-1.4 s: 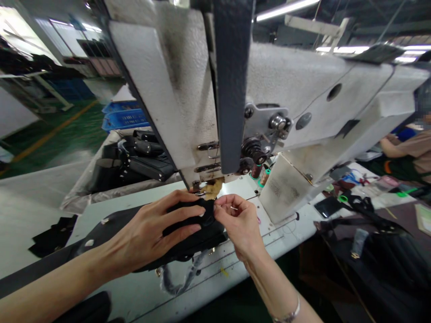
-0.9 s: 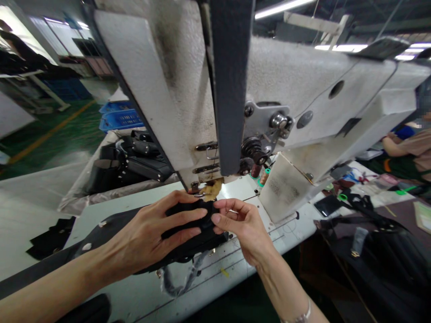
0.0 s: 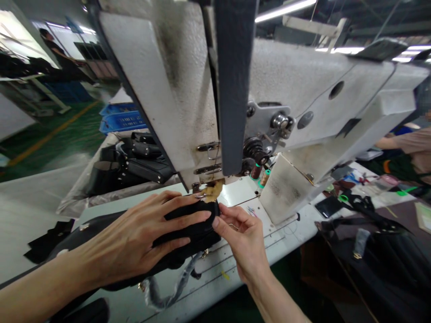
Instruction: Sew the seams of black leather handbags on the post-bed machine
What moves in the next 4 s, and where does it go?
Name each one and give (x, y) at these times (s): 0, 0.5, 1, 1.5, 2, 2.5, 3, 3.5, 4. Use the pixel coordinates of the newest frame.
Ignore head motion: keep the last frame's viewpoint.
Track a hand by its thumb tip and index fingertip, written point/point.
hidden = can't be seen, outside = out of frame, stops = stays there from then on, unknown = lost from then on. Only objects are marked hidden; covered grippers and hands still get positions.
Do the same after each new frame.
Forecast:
black leather handbag: (138, 247) (136, 245) (135, 244) (130, 245) (131, 247) (133, 246) (143, 249) (153, 259) (171, 266)
left hand: (181, 233)/(206, 216) (183, 229)/(208, 214) (182, 226)/(206, 207) (183, 226)/(204, 205) (182, 223)/(207, 212) (182, 225)/(206, 207) (183, 225)/(203, 206) (187, 228)/(204, 205) (192, 232)/(208, 204)
right hand: (210, 226)/(219, 208) (211, 219)/(213, 208) (210, 213)/(214, 200) (212, 216)/(217, 199) (213, 216)/(218, 201) (213, 212)/(217, 199) (217, 216)/(220, 198) (215, 216)/(215, 197) (222, 223)/(221, 205)

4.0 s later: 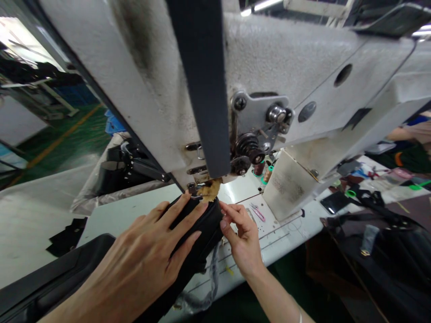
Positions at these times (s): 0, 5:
black leather handbag: (172, 265) (220, 258)
left hand: (193, 231)/(208, 203) (232, 237)/(211, 197)
right hand: (223, 221)/(221, 203) (248, 289)/(211, 288)

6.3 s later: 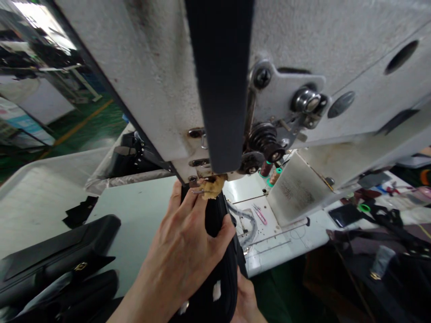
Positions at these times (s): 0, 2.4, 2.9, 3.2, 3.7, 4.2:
black leather handbag: (212, 256) hidden hidden hidden (188, 260) (181, 272)
pink thread snips: (261, 215) (261, 215) (261, 215) (258, 213) (261, 191) (225, 218)

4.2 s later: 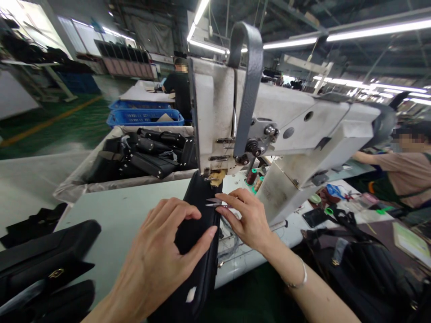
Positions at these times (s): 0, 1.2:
pink thread snips: (222, 204) (211, 232)
right hand: (223, 209)/(219, 196) (204, 212)/(201, 189)

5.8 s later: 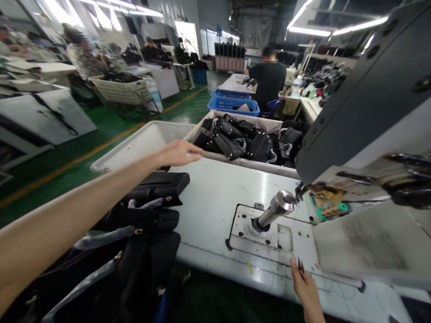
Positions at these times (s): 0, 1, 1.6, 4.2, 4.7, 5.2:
black leather handbag: (156, 188) hidden (220, 195) (274, 228) (262, 230) (253, 232)
pink thread snips: (301, 268) (272, 276) (246, 213) hidden hidden (295, 310)
right hand: (291, 260)/(295, 280) (261, 269)/(268, 293) (239, 206)/(239, 182) unknown

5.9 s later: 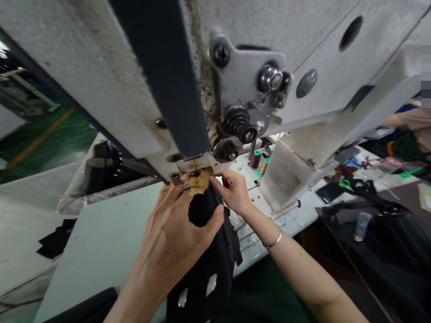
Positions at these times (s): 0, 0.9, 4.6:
black leather handbag: (202, 251) (209, 250) (198, 213)
left hand: (217, 204)/(204, 191) (217, 204)/(205, 186) (223, 227)/(195, 197)

